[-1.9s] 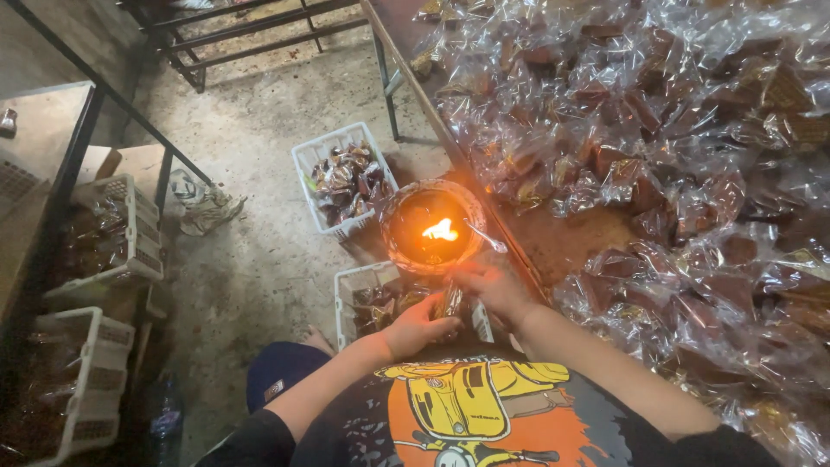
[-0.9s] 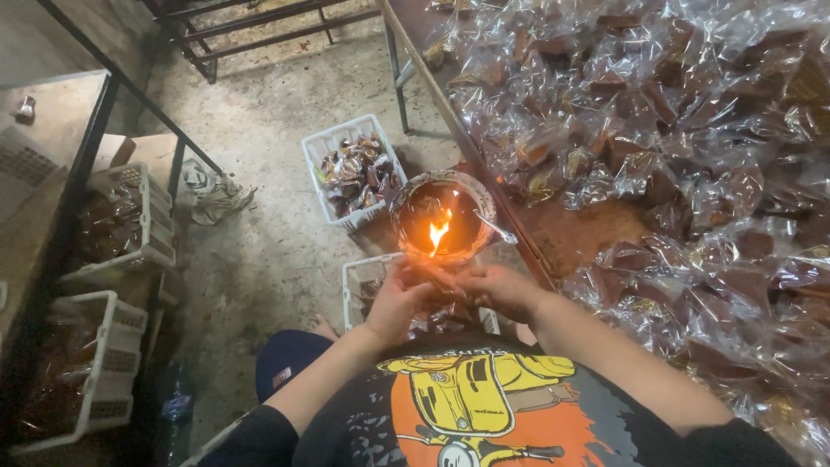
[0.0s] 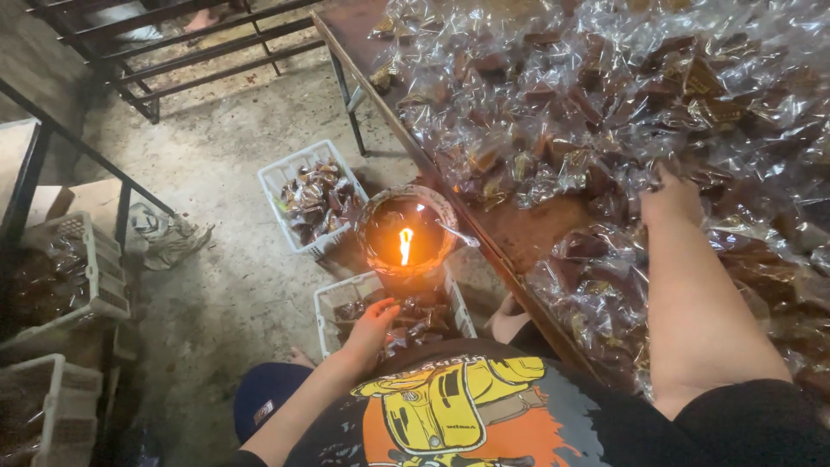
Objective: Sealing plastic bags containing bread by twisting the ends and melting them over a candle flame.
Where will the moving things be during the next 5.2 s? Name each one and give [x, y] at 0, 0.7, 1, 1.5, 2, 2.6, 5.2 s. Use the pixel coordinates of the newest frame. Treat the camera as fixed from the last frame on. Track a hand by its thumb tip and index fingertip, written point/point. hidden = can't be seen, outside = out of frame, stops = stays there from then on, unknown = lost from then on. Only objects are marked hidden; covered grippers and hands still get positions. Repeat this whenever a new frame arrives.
bread in clear plastic bag: [667, 175] [408, 296] [401, 295] [420, 297] [420, 306] [430, 289] hidden
left hand: [396, 307]/[394, 302] [412, 308]/[406, 287] [404, 304]/[397, 291] [411, 307]/[409, 306] [429, 325]/[415, 290] [442, 305]/[438, 294] [288, 414]/[248, 412]
right hand: [653, 187]/[662, 165] [449, 248]/[451, 267] [424, 287]/[424, 293] [428, 287]/[428, 245] [423, 288]/[430, 301] [475, 232]/[464, 234] [590, 187]/[629, 179]

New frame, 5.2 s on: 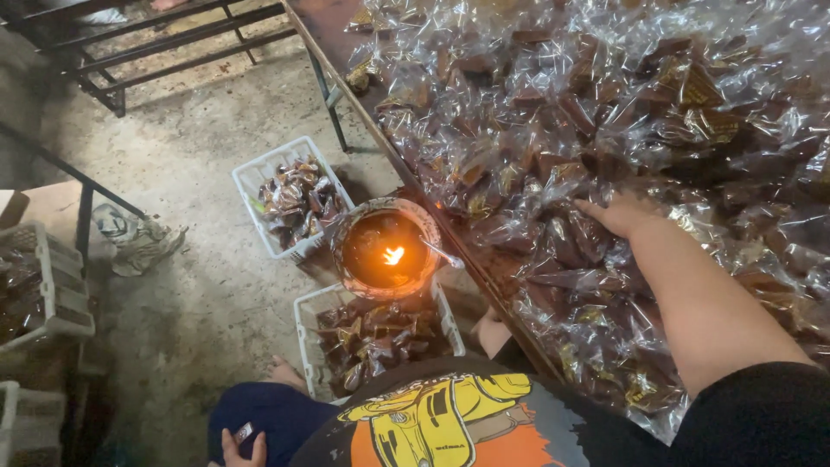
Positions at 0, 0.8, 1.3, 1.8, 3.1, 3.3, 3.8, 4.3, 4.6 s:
bread in clear plastic bag: hidden [503, 224] [361, 314] [368, 319] [379, 320] [394, 332] [398, 308] [399, 297] [380, 310]
left hand: [264, 431]/[221, 431] [297, 362]/[277, 358] [363, 327]/[361, 316] [375, 330]/[365, 310] [363, 321]/[357, 310] [413, 360]/[399, 333] [409, 323]/[409, 325] [403, 317]/[405, 329] [383, 330]/[363, 301]
right hand: [574, 200]/[614, 189] [499, 211]/[511, 207] [409, 286]/[406, 293] [392, 327]/[395, 319] [402, 299]/[410, 314] [406, 297]/[405, 303] [440, 252]/[433, 255] [405, 279]/[405, 292] [401, 306]/[402, 313]

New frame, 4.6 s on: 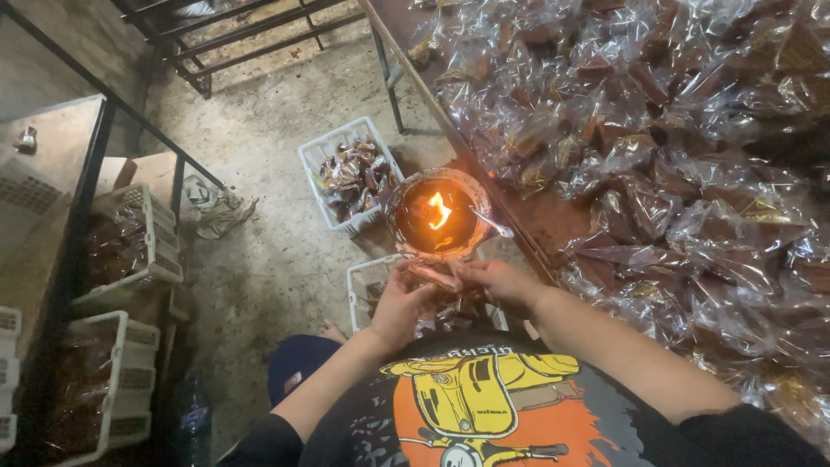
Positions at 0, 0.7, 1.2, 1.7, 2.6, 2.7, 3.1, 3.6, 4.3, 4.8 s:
bread in clear plastic bag: hidden [633, 198] [540, 225] [436, 282] [442, 286] [440, 295] [424, 282] [420, 281] [430, 301] [440, 283]
left hand: [437, 292]/[418, 265] [433, 295]/[427, 287] [422, 282]/[424, 265] [415, 286]/[417, 276] [436, 295]/[417, 269] [437, 303]/[427, 267] [423, 293]/[409, 277] [424, 288]/[412, 273] [420, 286]/[439, 284] [417, 288]/[416, 289]
right hand: [456, 269]/[456, 277] [635, 220]/[646, 188] [541, 194]/[537, 215] [471, 260]/[457, 264] [449, 276]/[437, 276] [444, 287]/[434, 288] [443, 284]/[447, 278] [438, 290]/[442, 282] [445, 286]/[427, 274] [450, 259]/[440, 247]

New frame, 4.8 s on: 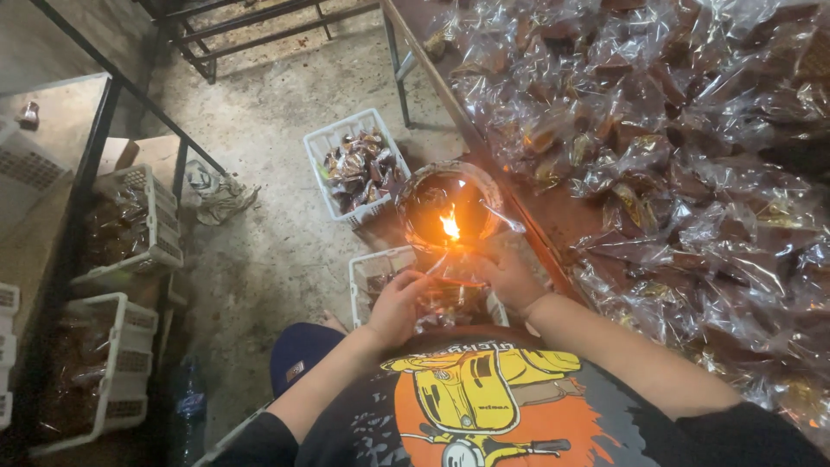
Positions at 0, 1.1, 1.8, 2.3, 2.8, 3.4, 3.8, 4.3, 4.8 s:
bread in clear plastic bag: [451, 275] [445, 281] [449, 268] [467, 266] [459, 288] hidden hidden hidden hidden
bread in clear plastic bag: hidden hidden hidden hidden hidden [631, 192] [474, 265] [431, 274] [438, 273]
left hand: [428, 279]/[427, 280] [424, 284]/[421, 266] [452, 273]/[458, 288] [467, 253]/[480, 278] [448, 285]/[449, 282] [434, 291]/[426, 287] [455, 296]/[437, 250] [431, 284]/[425, 269] [436, 280]/[431, 270]
right hand: [464, 251]/[453, 239] [462, 274]/[464, 283] [516, 223]/[509, 229] [474, 248]/[467, 253] [472, 252]/[471, 268] [615, 203]/[632, 209] [486, 277]/[482, 243] [476, 248]/[479, 250] [462, 269]/[465, 272]

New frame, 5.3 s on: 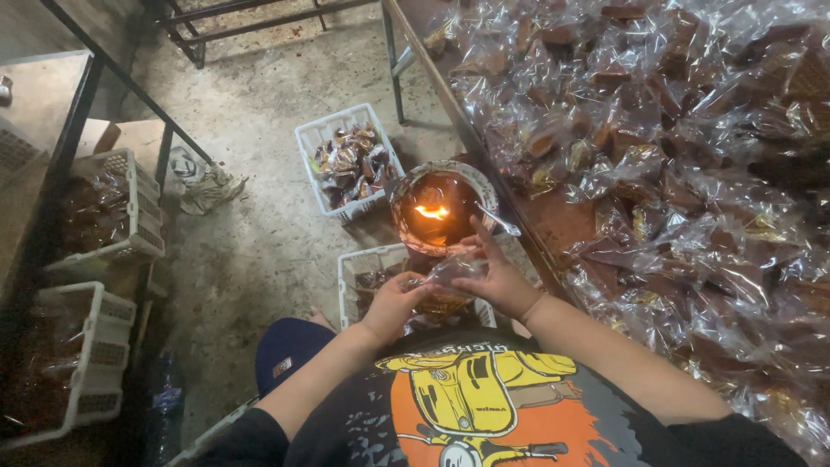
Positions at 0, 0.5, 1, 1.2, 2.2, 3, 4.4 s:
bread in clear plastic bag: [447, 283] [442, 282] [461, 273] [460, 274] [464, 271] hidden hidden
bread in clear plastic bag: hidden hidden [610, 255] [610, 255] [610, 255] [603, 260] [449, 275]
left hand: [435, 288]/[429, 285] [433, 273]/[425, 264] [459, 285]/[462, 285] [461, 291]/[457, 292] [462, 294]/[458, 268] [410, 281]/[404, 274] [465, 306]/[454, 286]
right hand: [451, 286]/[474, 219] [459, 264]/[458, 278] [452, 270]/[454, 262] [503, 223]/[493, 222] [471, 246]/[463, 251] [621, 255]/[614, 249] [468, 231]/[468, 240]

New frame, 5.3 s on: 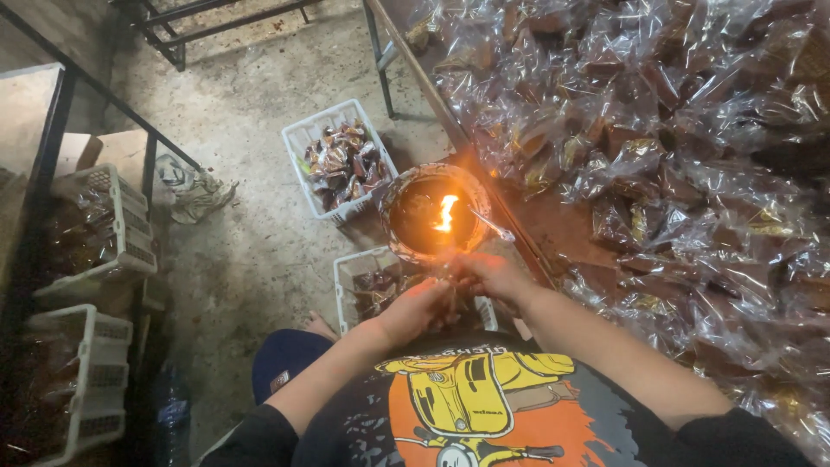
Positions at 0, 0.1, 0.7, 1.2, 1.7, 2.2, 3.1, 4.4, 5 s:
bread in clear plastic bag: [612, 221] [612, 221] [612, 221] [588, 223] [440, 282] [432, 287] [439, 249] hidden hidden
bread in clear plastic bag: hidden hidden hidden hidden hidden hidden [632, 162] [639, 174] [672, 194]
left hand: [451, 282]/[452, 294] [451, 291]/[450, 279] [418, 298]/[387, 286] [429, 297]/[428, 284] [437, 304]/[428, 293] [419, 287]/[415, 279] [446, 265]/[456, 268] [414, 294]/[391, 284] [424, 301]/[412, 289]
right hand: [454, 255]/[453, 259] [453, 256]/[454, 257] [493, 232]/[497, 232] [596, 205]/[604, 201] [450, 276]/[459, 248] [453, 278]/[463, 277] [486, 236]/[477, 239] [627, 192]/[653, 174] [641, 210]/[645, 204]

